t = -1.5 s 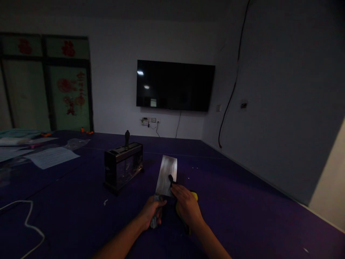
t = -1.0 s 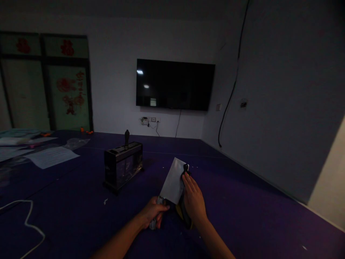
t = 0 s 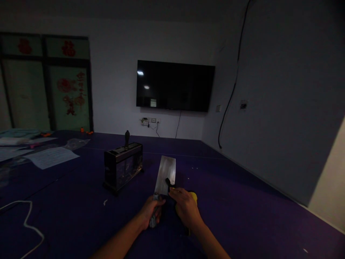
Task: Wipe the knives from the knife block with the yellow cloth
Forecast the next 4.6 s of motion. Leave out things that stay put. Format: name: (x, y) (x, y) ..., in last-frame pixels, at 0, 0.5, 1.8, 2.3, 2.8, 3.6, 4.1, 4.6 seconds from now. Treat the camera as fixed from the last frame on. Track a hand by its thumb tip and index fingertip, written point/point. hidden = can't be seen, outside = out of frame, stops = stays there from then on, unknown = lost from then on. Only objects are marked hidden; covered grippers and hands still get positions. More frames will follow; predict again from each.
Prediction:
steel cleaver with grey handle: (164, 183) (166, 183) (167, 185) (165, 184) (172, 188) (171, 189) (167, 184) (173, 189)
left hand: (165, 200)/(161, 204) (166, 201)/(162, 203) (166, 201)/(163, 206) (165, 199)/(163, 203) (169, 209)/(164, 211) (168, 209)/(165, 209) (165, 202)/(163, 205) (168, 211)/(165, 212)
right hand: (178, 201)/(166, 194) (179, 200)/(167, 191) (179, 199)/(168, 189) (174, 205)/(162, 197) (184, 195)/(174, 184) (183, 195)/(173, 183) (173, 207)/(161, 199) (180, 199)/(169, 187)

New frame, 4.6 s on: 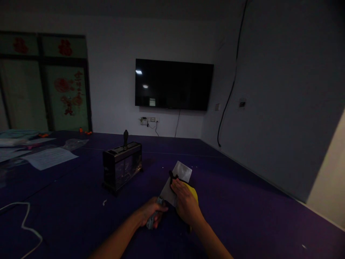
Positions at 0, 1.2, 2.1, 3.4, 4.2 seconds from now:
right hand: (180, 198)/(169, 186) (172, 203)/(162, 194) (177, 199)/(166, 188) (176, 198)/(165, 186) (172, 204)/(159, 194)

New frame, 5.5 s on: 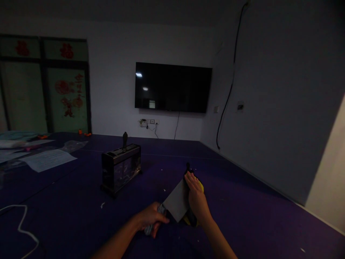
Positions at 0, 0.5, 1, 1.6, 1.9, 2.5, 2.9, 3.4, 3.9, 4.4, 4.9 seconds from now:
steel cleaver with grey handle: (176, 201) (175, 199) (176, 200) (172, 193) (168, 188) (168, 186) (172, 193) (176, 202) (175, 199) (169, 188) (161, 185)
yellow cloth with dark trim: (196, 196) (194, 194) (195, 196) (191, 199) (188, 196) (187, 201) (189, 196) (194, 196) (195, 196) (190, 197) (186, 201)
left hand: (171, 224)/(162, 225) (169, 221)/(165, 221) (170, 223)/(161, 224) (167, 215)/(162, 217) (165, 208)/(161, 209) (164, 208)/(162, 209) (167, 217)/(164, 216) (169, 224)/(162, 224) (168, 221)/(165, 220) (165, 208)/(161, 210) (161, 199)/(154, 208)
right hand: (192, 191)/(184, 175) (189, 191)/(179, 177) (194, 190)/(184, 175) (193, 192)/(184, 176) (183, 198)/(169, 187) (173, 206)/(159, 197) (182, 199)/(170, 185) (192, 192)/(183, 176) (193, 193)/(185, 176) (185, 198)/(174, 184) (176, 207)/(160, 197)

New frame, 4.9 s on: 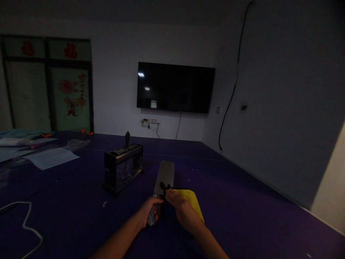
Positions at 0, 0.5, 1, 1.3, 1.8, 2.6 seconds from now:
steel cleaver with grey handle: (163, 185) (167, 187) (168, 186) (169, 186) (172, 187) (176, 194)
left hand: (163, 199)/(156, 209) (165, 205)/(161, 210) (165, 206)/(164, 207) (165, 208)/(164, 209) (167, 211)/(166, 212) (171, 219)/(168, 218)
right hand: (179, 208)/(163, 197) (184, 202)/(170, 189) (177, 209)/(162, 198) (175, 210)/(161, 199) (175, 208)/(161, 197) (184, 200)/(171, 185)

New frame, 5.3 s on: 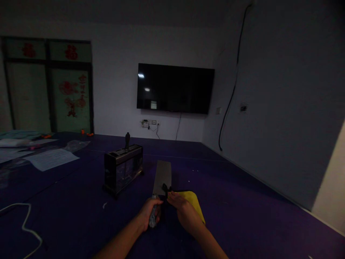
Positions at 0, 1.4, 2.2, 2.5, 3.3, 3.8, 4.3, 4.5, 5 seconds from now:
steel cleaver with grey handle: (162, 185) (173, 183) (178, 188) (179, 187) (159, 181) (163, 183) (167, 185) stops
yellow cloth with dark trim: (190, 203) (192, 205) (185, 214) (185, 214) (191, 206) (187, 203) (182, 199) (190, 205) (189, 205)
left hand: (163, 200)/(159, 205) (154, 204)/(156, 198) (159, 207)/(160, 203) (173, 216)/(167, 216) (167, 201)/(164, 207) (169, 206)/(165, 209) (170, 209)/(166, 216) (171, 210)/(167, 221) (172, 211)/(165, 222)

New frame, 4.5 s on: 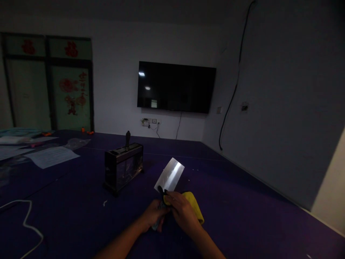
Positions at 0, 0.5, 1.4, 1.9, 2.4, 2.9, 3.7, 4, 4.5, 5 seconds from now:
steel cleaver with grey handle: (168, 183) (168, 184) (170, 188) (168, 184) (168, 184) (172, 189) (174, 190) (172, 188) (175, 190) (176, 190)
yellow cloth with dark trim: (190, 204) (190, 204) (191, 198) (189, 202) (189, 202) (191, 198) (191, 198) (190, 195) (191, 198) (189, 202)
left hand: (172, 208)/(167, 219) (172, 209)/(165, 221) (174, 217)/(168, 214) (172, 213)/(166, 218) (173, 214)/(166, 218) (174, 221)/(167, 217) (173, 224)/(166, 221) (174, 222)/(166, 219) (172, 223)/(167, 220) (171, 225)/(167, 222)
right hand: (174, 208)/(164, 199) (170, 206)/(161, 200) (184, 203)/(172, 186) (175, 210)/(162, 196) (174, 208)/(162, 197) (185, 204)/(173, 184) (191, 198)/(182, 179) (188, 202)/(175, 185) (191, 198)/(182, 179) (195, 195)/(190, 176)

